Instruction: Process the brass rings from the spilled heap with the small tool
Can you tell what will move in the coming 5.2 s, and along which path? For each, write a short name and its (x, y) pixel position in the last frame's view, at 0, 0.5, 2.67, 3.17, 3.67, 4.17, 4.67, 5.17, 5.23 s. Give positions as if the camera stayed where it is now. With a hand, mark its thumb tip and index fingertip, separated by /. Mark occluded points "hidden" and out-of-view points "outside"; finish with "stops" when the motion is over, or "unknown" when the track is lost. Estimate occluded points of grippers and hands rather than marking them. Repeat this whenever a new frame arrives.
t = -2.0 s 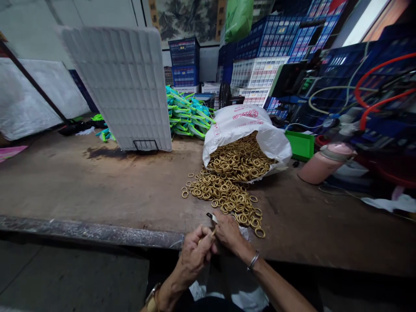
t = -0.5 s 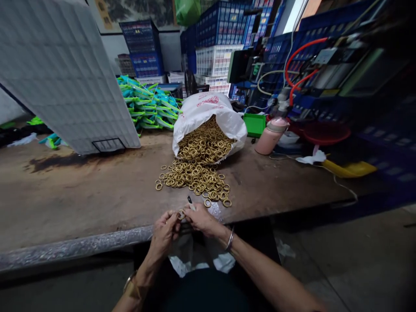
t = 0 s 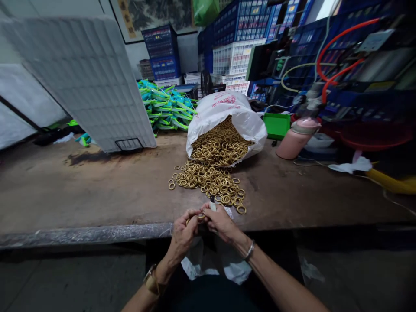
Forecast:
small white-handled knife: (213, 205) (210, 207) (208, 194) (207, 194) (212, 194) (207, 197) (203, 198) (204, 202) (202, 206)
left hand: (200, 215)/(201, 214) (199, 214)/(200, 223) (220, 248)/(223, 243) unknown
right hand: (201, 210)/(202, 211) (200, 210)/(202, 218) (216, 195)/(211, 189) (215, 197)/(211, 192) (211, 195)/(208, 194) (199, 197)/(196, 201) (193, 199)/(195, 206) (197, 202)/(195, 208) (198, 207)/(196, 211)

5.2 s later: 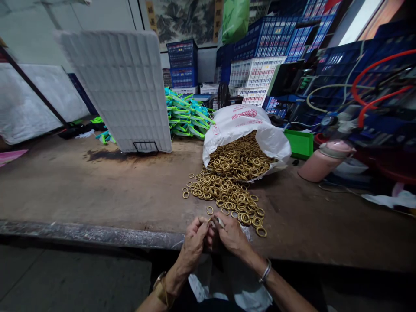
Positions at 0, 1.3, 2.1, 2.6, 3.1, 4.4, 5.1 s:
small white-handled knife: (220, 222) (210, 210) (218, 219) (219, 220) (218, 226) (232, 227) (228, 224)
brass ring: (211, 221) (198, 234) hidden hidden hidden hidden hidden
brass ring: hidden hidden (206, 224) (208, 226) (210, 228) (202, 240) hidden
left hand: (208, 221)/(209, 228) (199, 226)/(201, 229) (208, 224)/(208, 230) (209, 225)/(209, 236) (207, 226)/(208, 233) (204, 228)/(207, 234) (213, 228)/(214, 237)
right hand: (216, 222)/(213, 226) (213, 213)/(213, 209) (210, 219)/(212, 227) (210, 221)/(213, 228) (214, 226)/(212, 231) (244, 229)/(238, 227) (217, 223)/(219, 232)

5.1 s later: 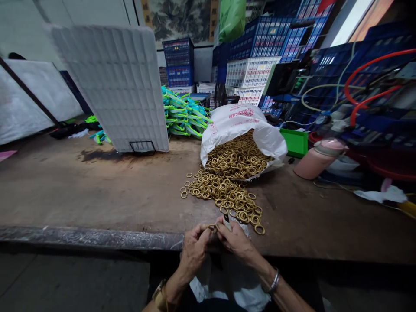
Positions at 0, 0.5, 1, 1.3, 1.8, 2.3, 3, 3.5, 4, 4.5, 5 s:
small white-handled knife: (228, 223) (222, 225) (217, 233) (214, 233) (223, 208) (223, 206) (219, 222) (219, 224) (211, 229) (222, 215) (222, 216)
stack of brass rings: hidden hidden hidden hidden (204, 251) (202, 243) hidden hidden hidden (200, 248) (199, 242)
left hand: (212, 227)/(213, 237) (211, 230)/(212, 241) (210, 228)/(209, 236) (211, 231)/(209, 239) (209, 229)/(212, 239) (205, 224)/(206, 231) (207, 224)/(209, 234) (206, 225)/(208, 232) (209, 227)/(208, 237) (203, 226)/(206, 233) (205, 226)/(204, 226)
right hand: (216, 222)/(218, 231) (213, 223)/(217, 231) (220, 237)/(214, 236) (221, 242)/(211, 235) (232, 214)/(227, 208) (232, 210)/(226, 205) (211, 221)/(213, 226) (216, 226)/(214, 229) (219, 235)/(212, 229) (229, 218)/(227, 213) (225, 218)/(221, 216)

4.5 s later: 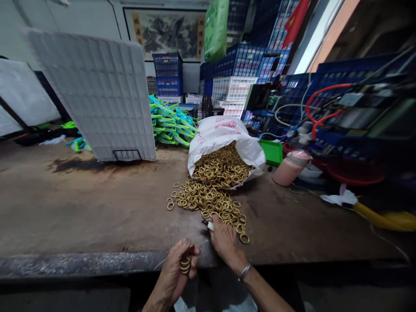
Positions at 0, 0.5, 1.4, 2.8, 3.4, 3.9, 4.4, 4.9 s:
small white-handled knife: (209, 225) (209, 227) (206, 233) (205, 215) (207, 232) (203, 234) (203, 239) (198, 244)
brass ring: hidden (205, 226) (195, 241) hidden hidden hidden hidden hidden
left hand: (189, 240)/(192, 247) (192, 240)/(190, 240) (191, 240)/(191, 247) (190, 244)/(192, 245) (189, 234)/(190, 233) (191, 238)/(193, 246) (190, 240)/(190, 248) (191, 243)/(190, 253)
right hand: (215, 229)/(214, 223) (212, 229)/(208, 227) (198, 233)/(199, 240) (212, 218)/(209, 214) (200, 231)/(200, 233) (194, 234)/(197, 239) (199, 239)/(198, 245) (203, 251)/(196, 250)

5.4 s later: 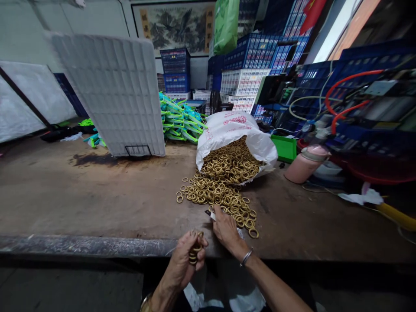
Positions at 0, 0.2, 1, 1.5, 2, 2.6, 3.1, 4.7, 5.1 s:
small white-handled knife: (211, 215) (210, 209) (216, 220) (211, 222) (214, 225) (208, 228) (212, 210) (213, 221) (209, 234)
stack of brass rings: (194, 254) (193, 253) (191, 242) (191, 236) (192, 240) (193, 244) (195, 253) (188, 239) (187, 239)
brass ring: hidden hidden (200, 223) (201, 225) (203, 228) (205, 233) (201, 238) hidden hidden
left hand: (197, 232)/(200, 241) (194, 232)/(198, 234) (199, 225)/(201, 230) (203, 227)/(204, 232) (200, 227)/(200, 234) (206, 236)/(204, 246) (198, 232)/(202, 236) (201, 231)/(203, 240) (199, 230)/(199, 238)
right hand: (218, 221)/(213, 212) (218, 214)/(215, 209) (203, 220)/(205, 226) (203, 221)/(207, 229) (208, 224)/(207, 232) (214, 237)/(207, 232) (217, 212)/(216, 209) (203, 225)/(204, 234) (208, 235)/(205, 240)

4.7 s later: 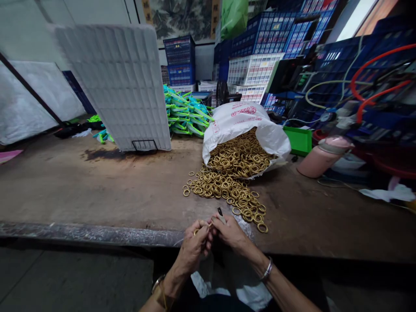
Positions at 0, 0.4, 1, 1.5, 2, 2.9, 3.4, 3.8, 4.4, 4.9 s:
small white-handled knife: (221, 215) (216, 227) (221, 226) (269, 228) (251, 229) (229, 234) (229, 230) (231, 228) (222, 239) (228, 226)
stack of brass rings: (196, 232) (194, 232) (205, 251) hidden hidden hidden hidden hidden hidden hidden
brass ring: (210, 224) (209, 224) (221, 244) hidden hidden hidden hidden hidden hidden hidden
brass ring: hidden hidden (262, 227) (263, 226) (245, 226) (218, 230) (219, 232) (220, 234) (218, 232) (222, 240)
left hand: (209, 224)/(211, 233) (206, 223)/(207, 231) (220, 243)/(217, 254) (233, 268)/(230, 282) unknown
right hand: (211, 218)/(211, 227) (216, 229)/(213, 233) (230, 233)/(222, 231) (267, 228)/(268, 227) (245, 226)/(243, 229) (219, 230)/(212, 230) (219, 228)/(223, 242) (219, 227)/(219, 242) (227, 243)/(219, 243) (238, 234)/(229, 228)

